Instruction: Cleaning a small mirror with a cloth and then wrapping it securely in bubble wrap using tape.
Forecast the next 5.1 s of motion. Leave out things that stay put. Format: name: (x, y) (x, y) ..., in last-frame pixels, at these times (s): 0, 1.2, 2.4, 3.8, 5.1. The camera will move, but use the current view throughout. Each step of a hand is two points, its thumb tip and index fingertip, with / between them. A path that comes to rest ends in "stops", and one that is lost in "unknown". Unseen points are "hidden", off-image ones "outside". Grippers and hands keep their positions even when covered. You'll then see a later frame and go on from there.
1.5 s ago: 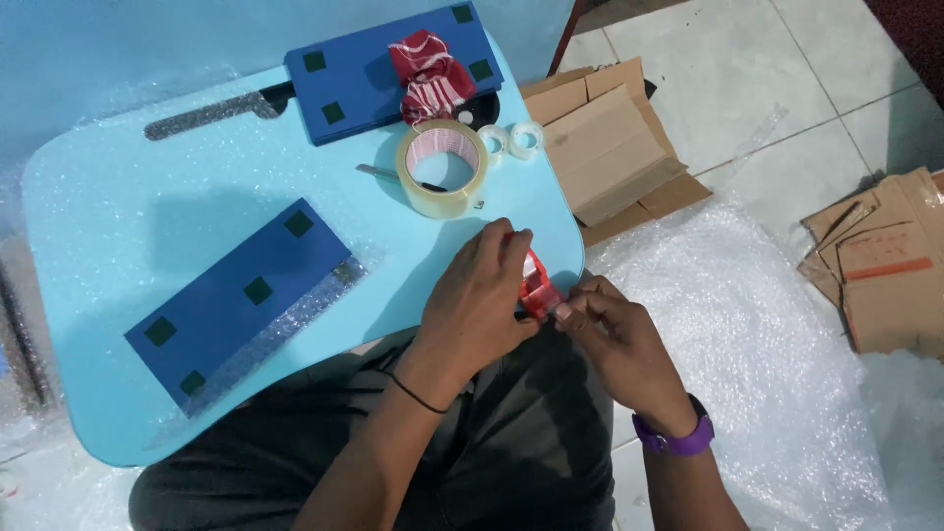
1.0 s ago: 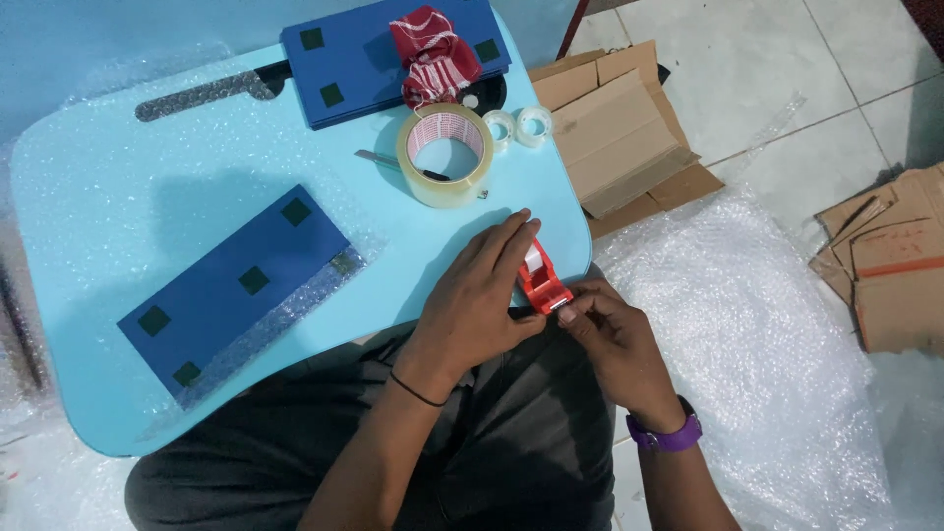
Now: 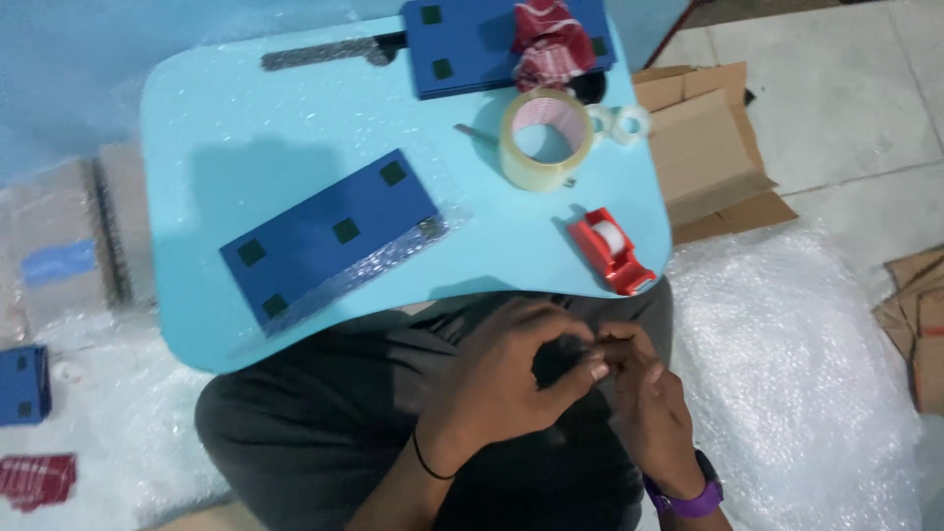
small blue-backed mirror: (333, 240) (333, 240) (333, 240) (346, 229) (326, 298)
bubble wrap sheet: (295, 162) (295, 162) (295, 162) (312, 163) (315, 217)
small piece of clear tape: (597, 354) (394, 357) (348, 249) hidden hidden
left hand: (592, 367)/(585, 338) (394, 390)/(372, 317) (358, 301)/(348, 259) (328, 330)/(312, 284) (256, 343)/(247, 316)
right hand: (661, 353)/(598, 328) (412, 367)/(409, 354) (346, 245)/(339, 235) (357, 312)/(347, 259) (412, 279)/(411, 256)

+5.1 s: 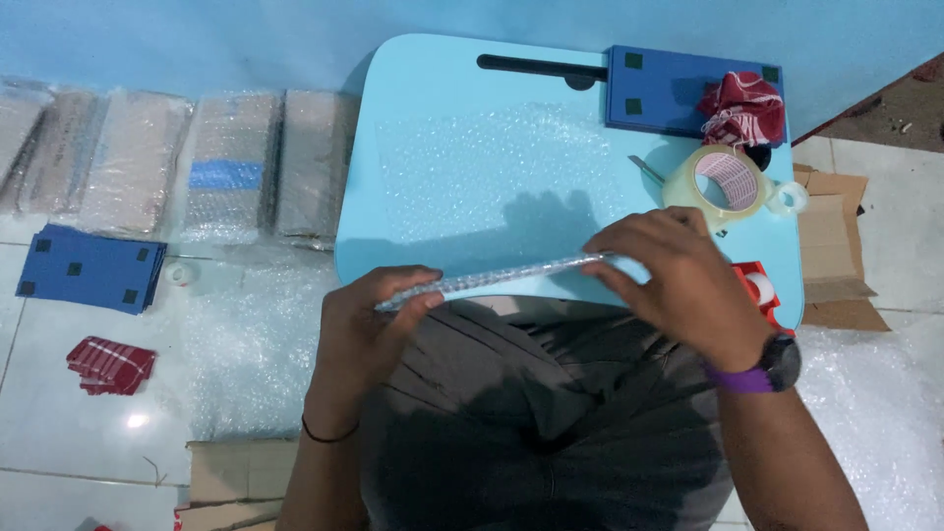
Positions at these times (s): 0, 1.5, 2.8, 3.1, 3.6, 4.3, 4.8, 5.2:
small blue-backed mirror: (494, 276) (511, 259) (505, 267) (501, 270) (517, 292) (496, 187) (502, 203) (513, 223)
bubble wrap sheet: (494, 199) (508, 230) (509, 232) (508, 236) (513, 257) (491, 187) (502, 203) (513, 223)
left hand: (439, 302)/(433, 275) (405, 219)/(396, 233) (477, 186)/(479, 150) (469, 184)/(475, 146) (422, 269)/(432, 237) (339, 271)/(323, 241) (364, 266)/(351, 232) (513, 270)/(491, 221)
right hand: (588, 277)/(592, 255) (623, 210)/(622, 201) (447, 331)/(464, 235) (463, 333)/(467, 242) (504, 356)/(491, 272) (474, 156)/(483, 155) (478, 180)/(472, 159) (513, 270)/(500, 227)

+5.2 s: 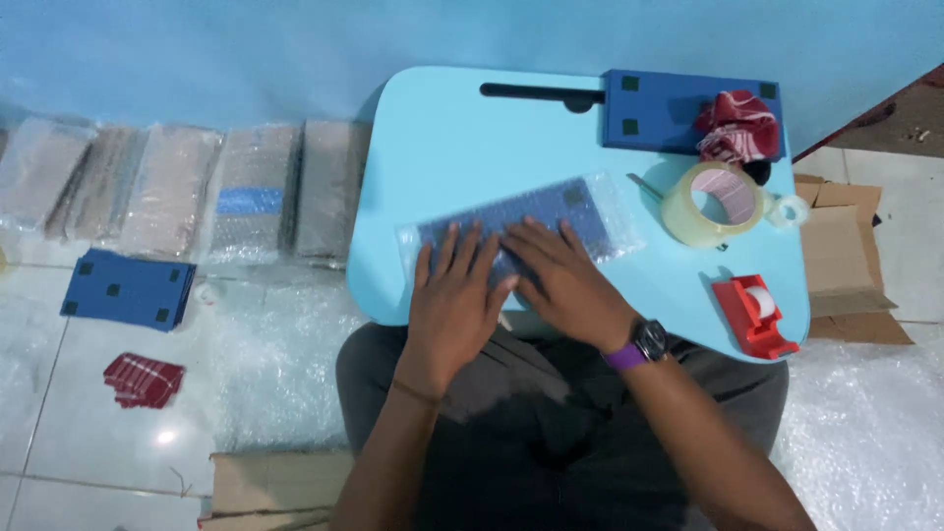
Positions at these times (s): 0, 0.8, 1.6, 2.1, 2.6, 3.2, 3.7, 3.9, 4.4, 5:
small blue-backed mirror: (516, 236) (517, 304) (494, 263) (503, 286) (524, 284) (521, 292) stops
bubble wrap sheet: (516, 236) (517, 304) (494, 263) (503, 286) (524, 284) (522, 291) stops
red tape dispenser: (755, 316) (755, 316) (755, 316) (755, 316) (755, 316) (755, 316) (779, 329) stops
left hand: (515, 280)/(493, 234) (438, 368)/(438, 327) (436, 339)/(385, 287) (460, 418)/(398, 377) (500, 362)/(488, 328) (622, 360)/(630, 311) (779, 382)/(814, 298) (776, 379)/(813, 307) (779, 370)/(831, 312) (774, 370)/(818, 314)
right hand: (515, 280)/(502, 240) (611, 321)/(598, 285) (534, 184)/(537, 139) (568, 281)/(594, 240) (550, 298)/(568, 235) (798, 342)/(817, 324) (797, 345)/(785, 354) (799, 343)/(786, 360) (837, 364)/(825, 388) (820, 376)/(803, 393)

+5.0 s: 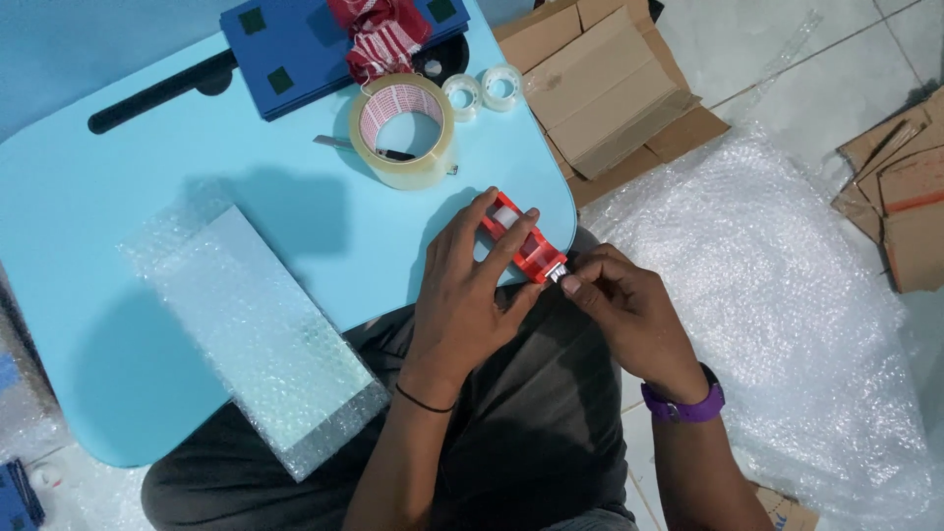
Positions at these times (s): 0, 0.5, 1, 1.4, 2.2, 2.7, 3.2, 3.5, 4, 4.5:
red tape dispenser: (522, 239) (526, 244) (526, 245) (522, 249) (485, 237) stops
small piece of clear tape: (563, 277) (563, 283) (556, 280) (553, 285) (498, 423) (349, 458) (285, 331) (243, 325) (251, 324) (255, 324)
left hand: (537, 285)/(535, 215) (537, 286)/(517, 204) (541, 285)/(514, 203) (541, 288)/(513, 205) (478, 454)/(471, 446) (319, 485)/(311, 481) (207, 415)/(146, 376) (237, 393)/(189, 344) (235, 392)/(220, 347) (234, 393)/(221, 347)
right hand: (565, 282)/(564, 302) (564, 285)/(562, 305) (553, 278)/(549, 298) (554, 284)/(549, 299) (510, 418)/(512, 420) (371, 449)/(354, 407) (284, 333)/(295, 339) (234, 323)/(267, 331) (246, 327)/(278, 322) (258, 327)/(287, 314)

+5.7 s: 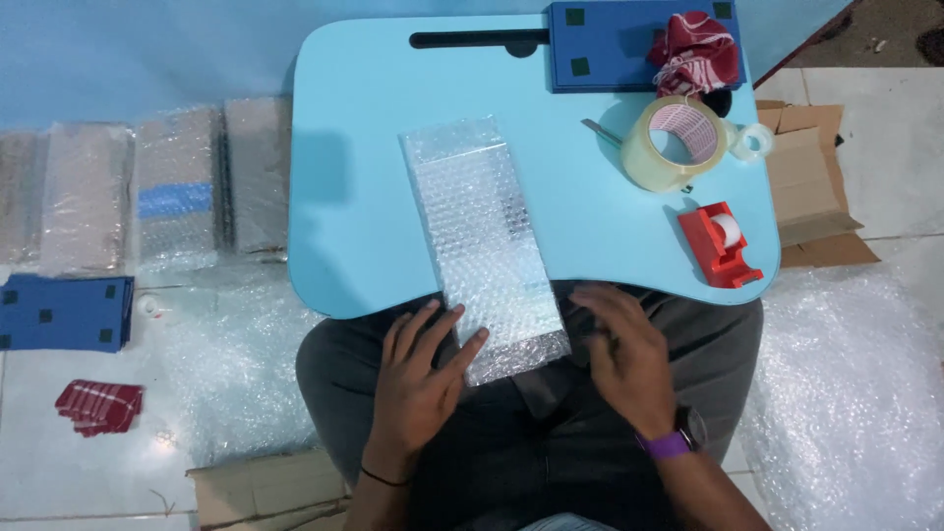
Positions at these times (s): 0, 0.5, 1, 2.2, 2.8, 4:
small blue-backed mirror: (487, 251) (483, 270) (480, 247) (492, 237) (489, 233) (482, 234)
bubble wrap sheet: (487, 251) (483, 270) (480, 247) (492, 237) (489, 233) (482, 234)
large roll of clear packing tape: (673, 143) (673, 143) (673, 143) (673, 143) hidden (619, 187)
thin cutter knife: (602, 131) (602, 131) (602, 131) (585, 136) (569, 141) (460, 118)
left hand: (461, 366)/(484, 329) (474, 390)/(445, 336) (474, 354)/(435, 308) (431, 159)/(426, 124) (424, 158)/(417, 123) (425, 153)/(416, 127)
right hand: (594, 337)/(571, 299) (553, 363)/(551, 334) (559, 351)/(551, 311) (601, 135)/(614, 140) (575, 142)/(589, 142) (480, 112)/(465, 101)

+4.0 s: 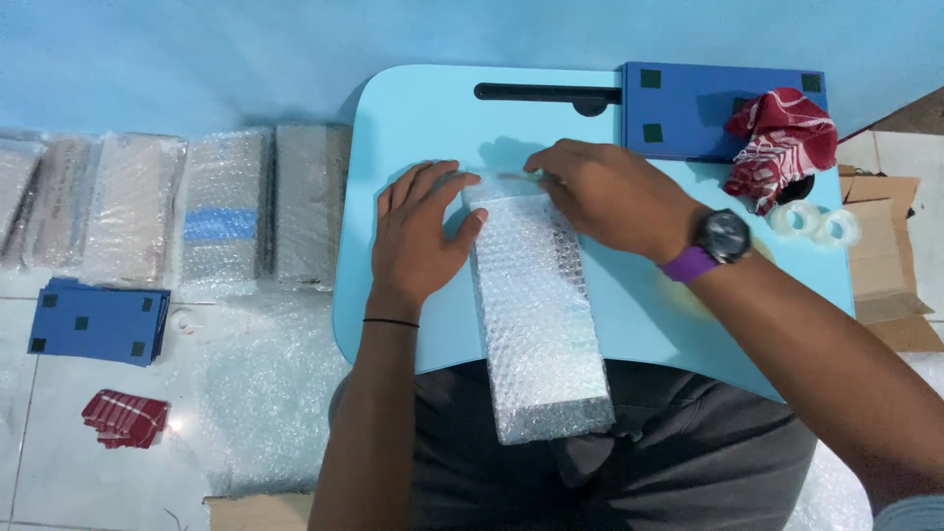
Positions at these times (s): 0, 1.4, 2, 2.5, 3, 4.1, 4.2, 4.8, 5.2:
small blue-backed mirror: (537, 299) (536, 297) (536, 297) (536, 297) (537, 296) (527, 305) (527, 305) (515, 299) (528, 288)
bubble wrap sheet: (537, 299) (536, 297) (536, 302) (536, 303) (537, 305) (528, 315) (528, 315) (516, 309) (529, 298)
large roll of clear packing tape: (708, 277) (726, 307) stops
thin cutter knife: (525, 177) (488, 191) (524, 189) (559, 181) (597, 179) (599, 216) (599, 224) (598, 275) (663, 381)
narrow strip of bubble wrap: hidden hidden hidden (506, 178) (509, 171) (495, 175) (496, 174) (441, 111) (448, 109)
left hand: (483, 210)/(475, 180) (483, 212)/(469, 182) (484, 214)/(472, 182) (482, 215)/(470, 183) (481, 217)/(464, 182) (424, 200)/(453, 166) (430, 196)/(465, 184) (418, 163)/(433, 128) (496, 284)/(518, 244)
right hand: (553, 178)/(536, 163) (510, 178)/(511, 189) (550, 182)/(550, 190) (578, 175)/(587, 182) (616, 174)/(622, 178) (613, 239)/(603, 216) (564, 273)/(548, 248) (536, 298)/(518, 287) (671, 397)/(665, 381)

